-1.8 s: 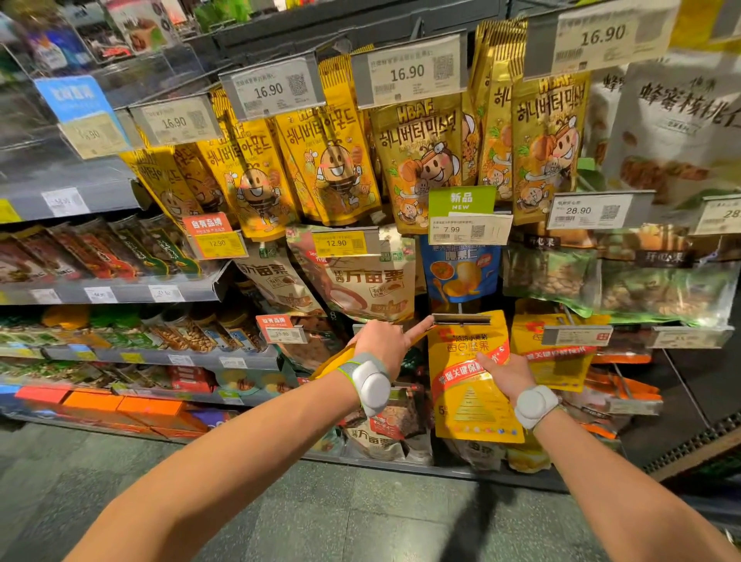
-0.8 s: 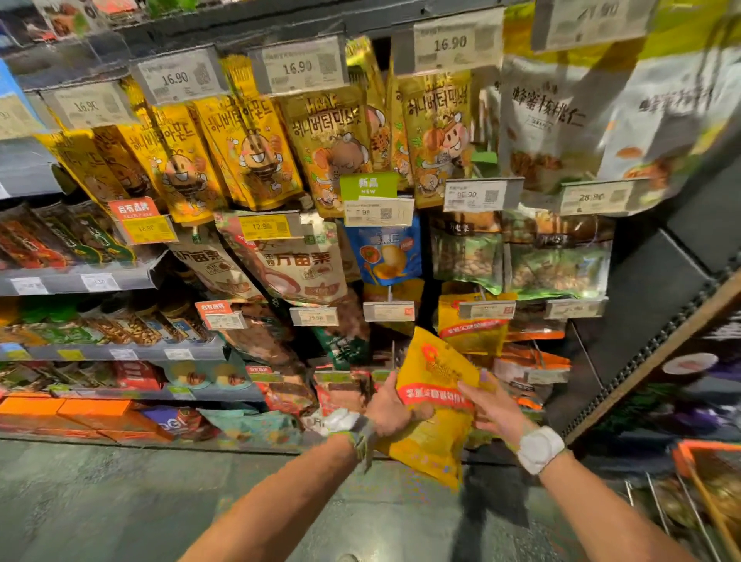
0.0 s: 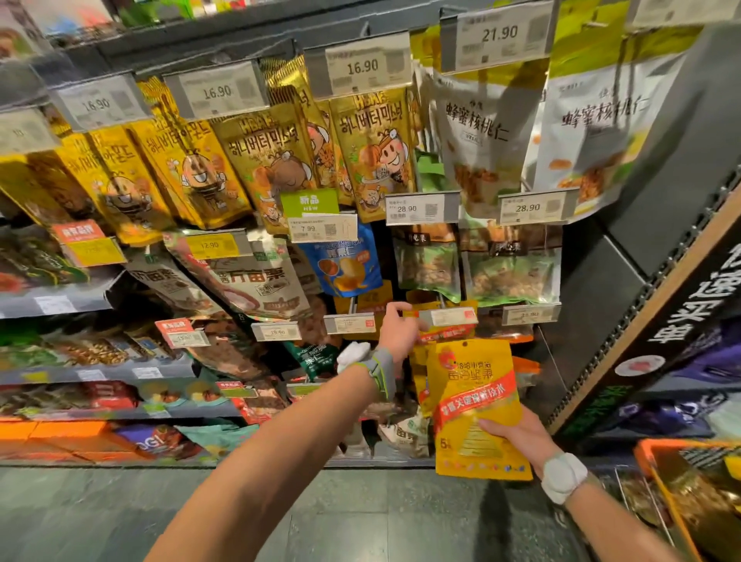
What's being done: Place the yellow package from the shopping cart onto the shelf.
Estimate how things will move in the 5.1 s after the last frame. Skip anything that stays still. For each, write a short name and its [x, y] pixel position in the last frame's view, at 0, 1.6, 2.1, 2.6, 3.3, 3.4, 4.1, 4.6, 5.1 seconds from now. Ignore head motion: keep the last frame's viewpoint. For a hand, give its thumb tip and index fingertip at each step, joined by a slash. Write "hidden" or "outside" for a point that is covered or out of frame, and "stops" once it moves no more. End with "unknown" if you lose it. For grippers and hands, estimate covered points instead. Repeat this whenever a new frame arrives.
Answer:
yellow nut package with red stripe: [476, 408] [437, 336] [432, 321] stops
left hand: [422, 330]/[415, 313] [426, 408]/[427, 391] [421, 358]/[419, 330] [414, 361]/[419, 336] outside outside outside outside outside
right hand: [477, 425]/[483, 402] [452, 399]/[449, 384] [446, 356]/[448, 360] [446, 357]/[449, 361] outside outside outside outside outside

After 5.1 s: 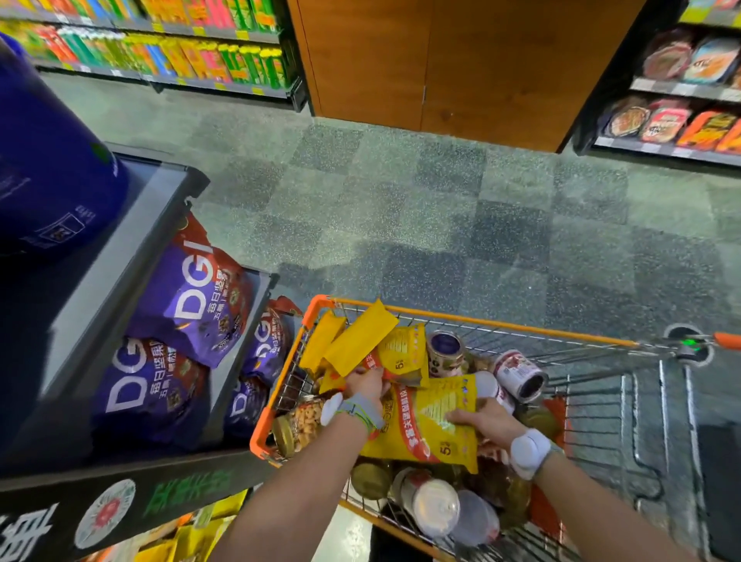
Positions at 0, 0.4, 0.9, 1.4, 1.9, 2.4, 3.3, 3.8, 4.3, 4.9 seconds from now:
yellow nut package with red stripe: [426, 422] [450, 431] [487, 445] outside outside outside outside outside outside outside
yellow nut package with red stripe: [388, 359] [395, 386] [349, 559] outside outside outside outside outside outside outside
left hand: [380, 372]/[370, 373] [386, 389]/[386, 390] outside outside outside outside outside outside outside outside
right hand: [442, 420]/[456, 415] [466, 425]/[476, 413] [533, 482]/[527, 449] outside outside outside outside outside outside outside

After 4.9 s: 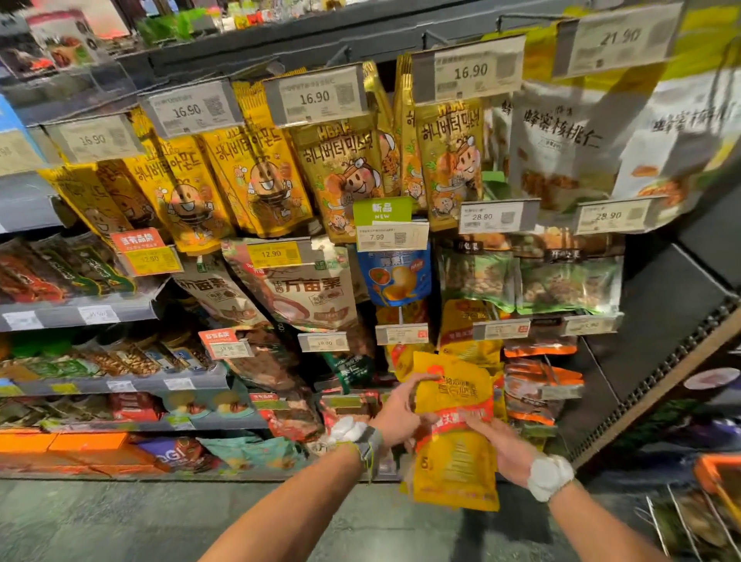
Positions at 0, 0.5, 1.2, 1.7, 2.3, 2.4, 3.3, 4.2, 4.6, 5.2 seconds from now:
yellow nut package with red stripe: [454, 431] [548, 438] [522, 387] [507, 382] [486, 348] stops
yellow nut package with red stripe: outside outside outside outside outside outside outside outside [701, 543] [664, 551]
left hand: [437, 422]/[440, 381] [500, 351]/[477, 328] [483, 335]/[487, 313] [482, 341]/[483, 313] [511, 434]/[509, 436] [522, 425]/[531, 431] outside outside outside outside
right hand: [456, 419]/[455, 413] [544, 437]/[546, 417] [520, 388]/[522, 368] [501, 385]/[519, 371] [527, 429]/[530, 429] [545, 433]/[544, 433] outside outside outside outside

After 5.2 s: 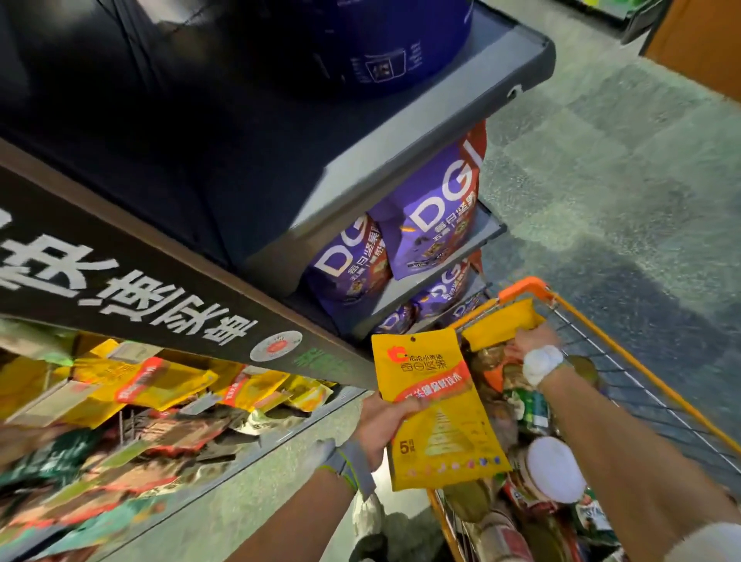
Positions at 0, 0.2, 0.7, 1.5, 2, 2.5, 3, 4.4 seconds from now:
yellow nut package with red stripe: [438, 408] [422, 403] [439, 462] [461, 459] [309, 518] outside outside outside
yellow nut package with red stripe: [500, 324] [498, 320] [554, 444] [552, 423] [481, 526] outside outside outside
left hand: [431, 405]/[420, 390] [418, 400]/[409, 388] [454, 436]/[426, 405] [462, 439]/[443, 421] [323, 492]/[313, 466] outside outside outside
right hand: [513, 328]/[512, 330] [517, 323]/[510, 348] [579, 508]/[580, 532] [551, 418]/[583, 417] [492, 493]/[513, 511] outside outside outside

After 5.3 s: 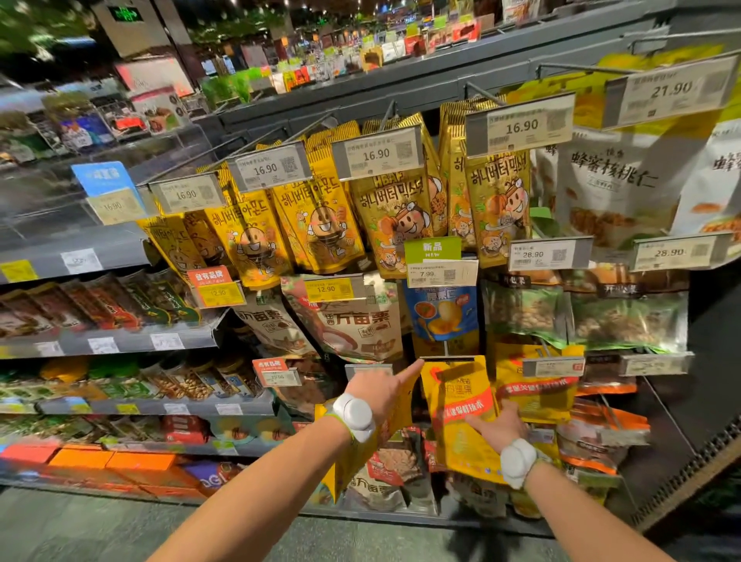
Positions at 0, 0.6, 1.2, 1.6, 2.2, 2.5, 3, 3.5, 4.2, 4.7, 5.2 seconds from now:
yellow nut package with red stripe: [359, 440] [480, 473] [598, 485] [559, 445] [547, 429] [541, 422] [535, 392] [532, 384] [524, 380] [509, 396] [509, 396]
yellow nut package with red stripe: [468, 415] [454, 364] [454, 364] [454, 364] [454, 364] [454, 364] [454, 364] [454, 364] [454, 364] [454, 364] hidden
left hand: [376, 386]/[419, 350] [478, 446]/[454, 420] [542, 388]/[512, 354] [531, 379]/[531, 350] [538, 380]/[530, 349] [535, 384]/[533, 353] [531, 412]/[531, 400] [541, 391]/[526, 370] [525, 415]/[514, 386] [619, 476]/[616, 477] outside
right hand: [462, 417]/[501, 406] [497, 463]/[508, 459] [602, 486]/[616, 468] [569, 450]/[577, 425] [555, 428]/[564, 411] [551, 425]/[584, 416] [576, 400]/[580, 391] [558, 397]/[578, 364] [545, 410]/[551, 402] [653, 490]/[640, 483] outside

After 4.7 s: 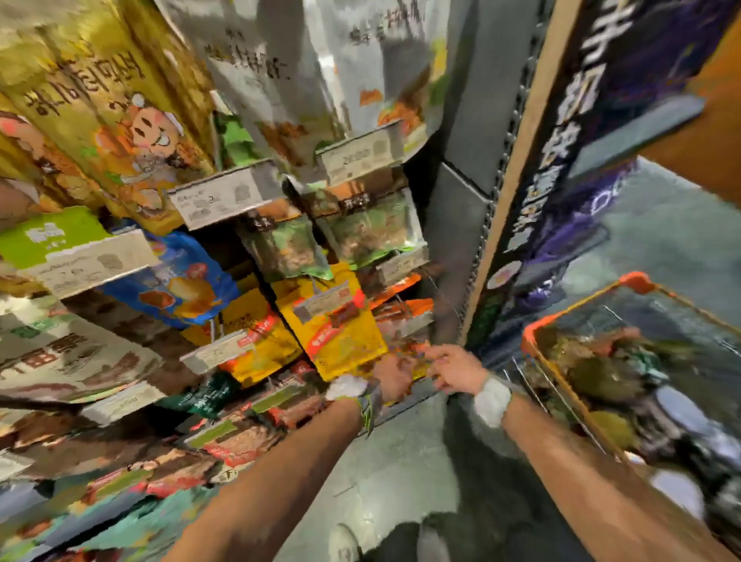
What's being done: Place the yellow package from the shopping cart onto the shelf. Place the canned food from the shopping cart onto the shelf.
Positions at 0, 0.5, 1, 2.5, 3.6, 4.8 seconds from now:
orange-trimmed wire shopping cart: [643, 406] [643, 406] outside outside outside outside
left hand: [412, 370]/[413, 369] [623, 427]/[643, 414] [642, 463]/[639, 457] [585, 442]/[588, 454] outside unknown
right hand: [439, 367]/[430, 365] [687, 487]/[684, 468] outside outside outside outside

